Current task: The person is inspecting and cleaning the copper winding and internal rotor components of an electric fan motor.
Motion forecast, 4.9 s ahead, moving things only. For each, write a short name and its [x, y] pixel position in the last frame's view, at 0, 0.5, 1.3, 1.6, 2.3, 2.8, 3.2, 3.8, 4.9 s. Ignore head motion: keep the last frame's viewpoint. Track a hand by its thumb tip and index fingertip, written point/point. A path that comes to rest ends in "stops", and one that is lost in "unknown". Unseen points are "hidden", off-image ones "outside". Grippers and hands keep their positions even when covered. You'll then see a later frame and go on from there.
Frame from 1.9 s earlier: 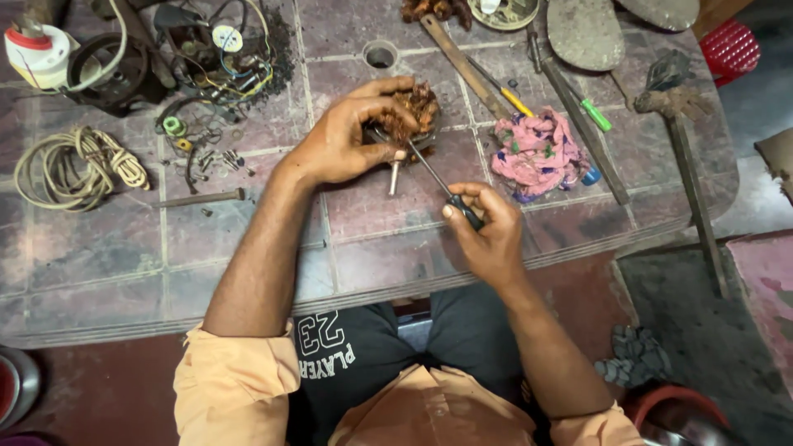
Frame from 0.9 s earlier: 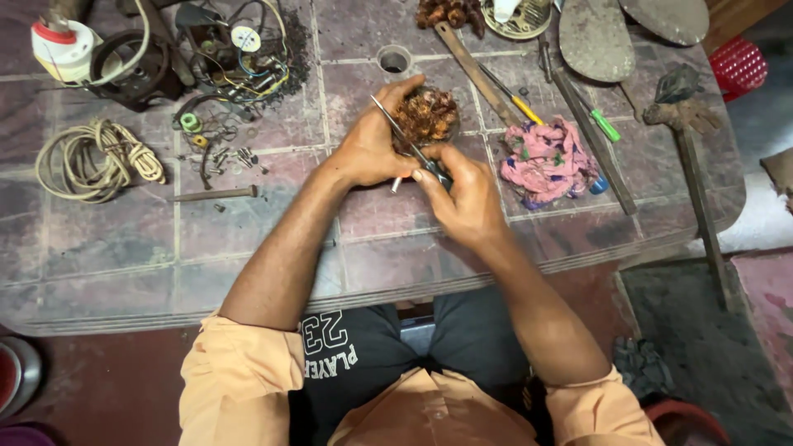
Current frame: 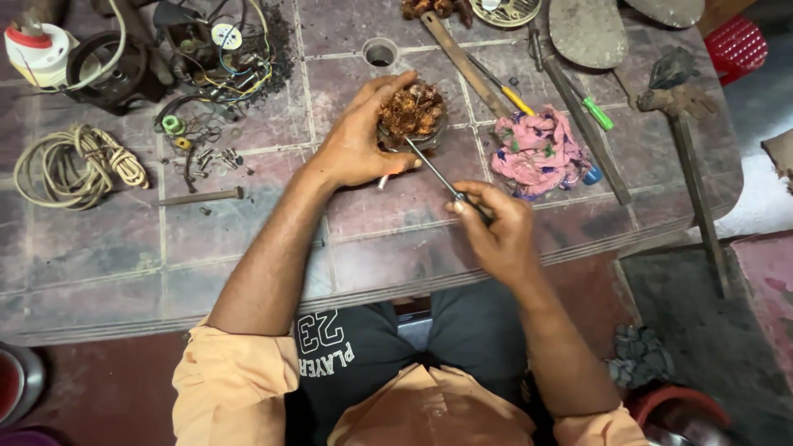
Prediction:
black-handled screwdriver: [449, 186] [451, 191] [461, 180] [453, 184] [448, 172] [426, 162] [417, 147] [395, 131] [372, 148]
fan motor with copper winding: [411, 118] [406, 117] [408, 117] [411, 120] [413, 122] [410, 116] [423, 122] [417, 119] [445, 131]
left hand: [413, 166]/[411, 72] [430, 155]/[388, 84] [382, 131]/[387, 94] [374, 123]/[394, 91] [408, 177]/[406, 87] [395, 162]/[385, 52] [410, 171]/[404, 65] [417, 171]/[424, 95] [431, 189]/[441, 132]
right hand: [460, 204]/[457, 187] [458, 210]/[462, 190] [468, 207]/[474, 179] [470, 214]/[475, 183] [463, 191]/[467, 172] [442, 191]/[445, 173] [430, 174]/[433, 155] [408, 162]/[407, 140] [394, 178]/[395, 146]

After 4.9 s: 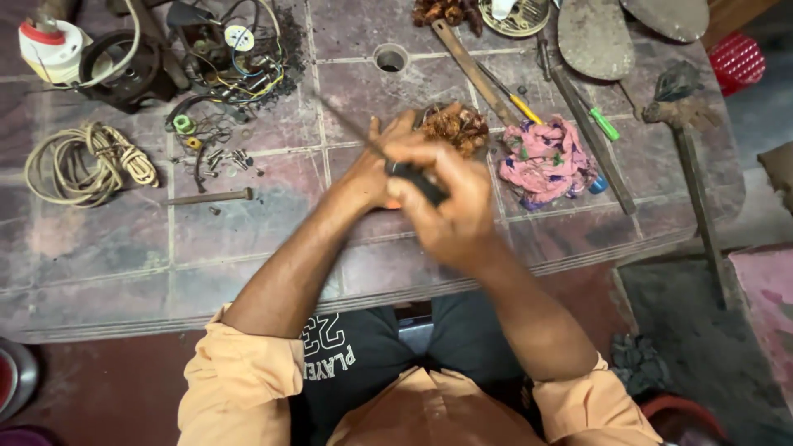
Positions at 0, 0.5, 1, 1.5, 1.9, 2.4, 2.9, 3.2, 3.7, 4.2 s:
black-handled screwdriver: [379, 151] [495, 154] [495, 131] [486, 180] [463, 216] [450, 203] [447, 193] [423, 138] [471, 208] [453, 199]
fan motor with copper winding: [449, 134] [442, 134] [420, 133] [406, 136] [409, 133] [410, 137] [413, 138] [414, 135] [412, 128] [409, 128]
left hand: [434, 192]/[444, 135] [401, 155]/[436, 99] [439, 168]/[426, 137] [411, 97]/[405, 102] [420, 164]/[416, 127] [408, 152]/[427, 125] [433, 185]/[437, 105] [431, 174]/[431, 104] [431, 177]/[428, 89] [414, 151]/[410, 137]
right hand: [400, 180]/[403, 149] [478, 187]/[489, 164] [478, 159]/[483, 136] [481, 212]/[485, 185] [466, 251]/[472, 216] [453, 236]/[458, 202] [448, 217]/[453, 188] [430, 180]/[434, 151] [476, 237]/[481, 204] [459, 230]/[462, 201]

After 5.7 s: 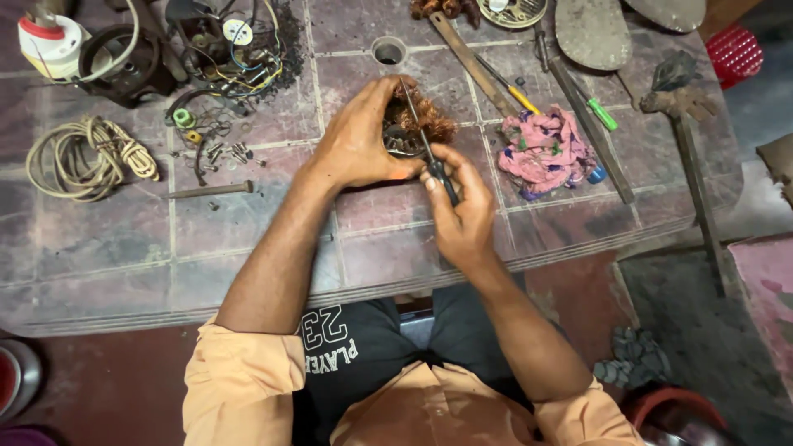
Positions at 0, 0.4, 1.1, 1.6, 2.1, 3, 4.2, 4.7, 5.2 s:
black-handled screwdriver: [426, 144] [432, 115] [427, 126] [452, 167] [475, 204] [456, 197] [454, 189] [456, 182] [451, 173]
fan motor with copper winding: [413, 130] [412, 127] [409, 127] [413, 118] stops
left hand: [420, 163]/[407, 78] [428, 161]/[407, 83] [424, 166]/[391, 79] [427, 148]/[395, 71] [426, 133]/[407, 130] [398, 133]/[403, 125] [414, 134]/[412, 124] [421, 135]/[416, 131] [413, 134]/[405, 130]
right hand: [433, 180]/[437, 149] [442, 149]/[447, 119] [432, 160]/[437, 128] [385, 332]/[387, 308] [482, 239]/[488, 210] [466, 230]/[468, 201] [459, 219]/[465, 192] [458, 211]/[465, 185] [453, 205]/[462, 180]

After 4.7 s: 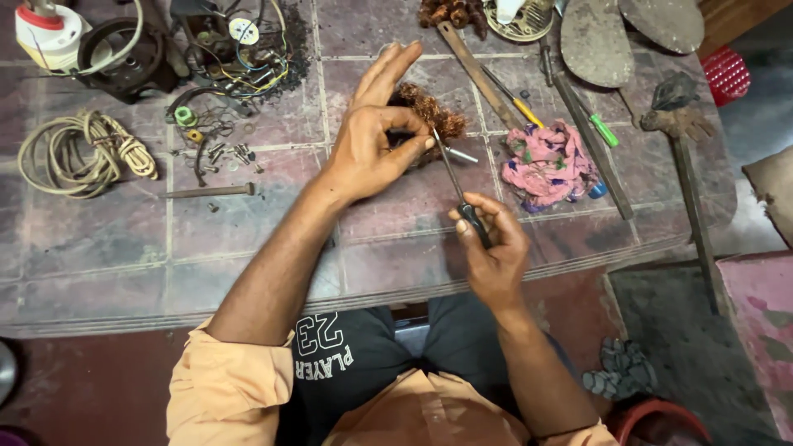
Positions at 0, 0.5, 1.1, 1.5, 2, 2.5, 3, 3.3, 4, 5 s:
black-handled screwdriver: [460, 192] [456, 185] [456, 200] [457, 201] [457, 201] [452, 197] [459, 201] [464, 201] [454, 200] [430, 165]
left hand: [426, 145]/[422, 141] [419, 144]/[411, 140] [407, 134]/[399, 129] [407, 130]/[403, 126] [407, 128]/[404, 123] [405, 147]/[406, 133] [416, 150]/[418, 141] [415, 155]/[414, 142] [408, 146]/[405, 143] [401, 156]/[408, 70]
right hand: [461, 222]/[469, 196] [457, 216]/[468, 192] [463, 233]/[473, 205] [463, 231]/[470, 204] [468, 231]/[472, 204] [462, 229]/[467, 203] [470, 229]/[472, 206] [473, 230]/[475, 207] [462, 230]/[468, 207] [439, 199]/[439, 180]

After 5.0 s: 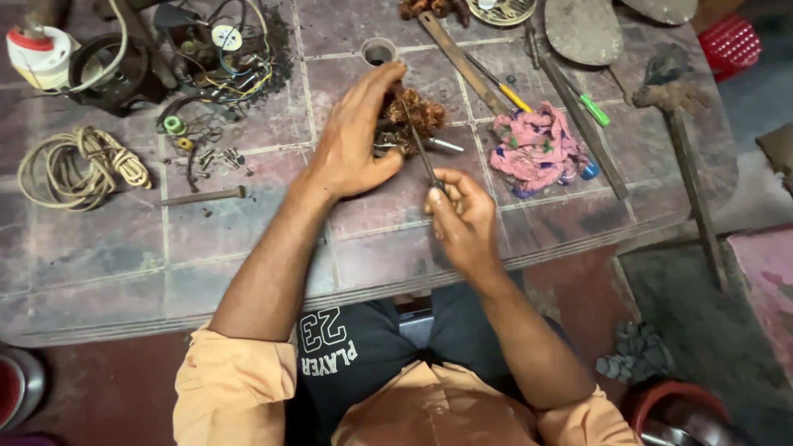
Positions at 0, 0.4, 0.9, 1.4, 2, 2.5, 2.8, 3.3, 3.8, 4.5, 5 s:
black-handled screwdriver: [425, 161] [418, 139] [413, 172] outside [483, 191] [456, 202] [455, 199] [457, 199] [533, 210] [476, 211] [458, 205]
fan motor with copper winding: [403, 123] [408, 129] [405, 133] [420, 140] stops
left hand: [395, 153]/[396, 70] [421, 158]/[387, 67] [419, 158]/[398, 75] [427, 166]/[412, 82] [423, 147]/[416, 139] [406, 142]/[416, 129] [414, 148]/[416, 132] [419, 153]/[418, 138] [443, 187]/[422, 110] [438, 148]/[430, 134] [412, 142]/[422, 128]
right hand: [436, 194]/[435, 176] [422, 165]/[416, 150] [424, 195]/[422, 178] [561, 45]/[549, 32] [485, 219]/[491, 192] [468, 230]/[468, 204] [466, 227]/[467, 202] [464, 225]/[464, 200] [527, 229]/[544, 195] [485, 237]/[485, 212] [466, 231]/[465, 207]

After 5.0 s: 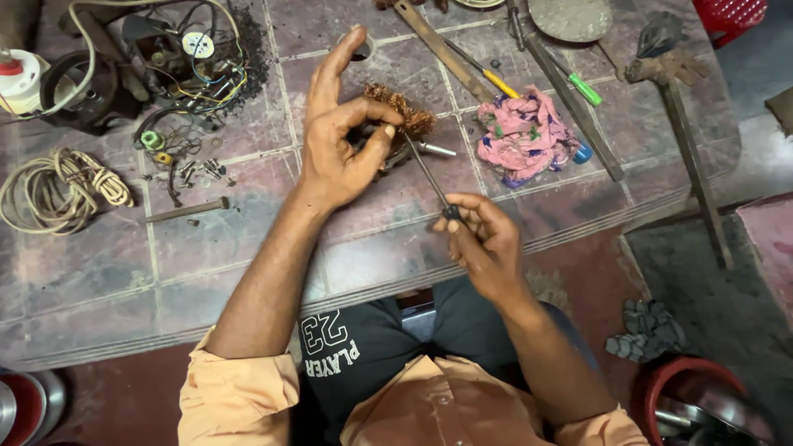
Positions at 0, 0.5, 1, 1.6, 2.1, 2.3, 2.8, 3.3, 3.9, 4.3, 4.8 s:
black-handled screwdriver: [441, 196] [431, 166] [460, 161] [447, 204] [436, 203] [432, 195] [442, 171] [422, 95] [469, 198] [470, 150] [438, 214]
left hand: [383, 136]/[392, 119] [415, 163]/[390, 113] [417, 157]/[393, 91] [406, 146]/[401, 125] [382, 137]/[387, 125] [385, 139]/[387, 126] [423, 150]/[385, 69] [407, 165]/[385, 82] [389, 152]/[378, 81] [403, 165]/[376, 84] [391, 162]/[373, 80]
right hand: [452, 222]/[449, 197] [444, 200]/[452, 169] [460, 175]/[466, 139] [464, 235]/[466, 207] [447, 234]/[447, 206] [439, 222]/[438, 197] [445, 192]/[448, 168] [429, 131]/[433, 108] [476, 224]/[478, 197] [468, 175]/[480, 143] [450, 241]/[447, 209]

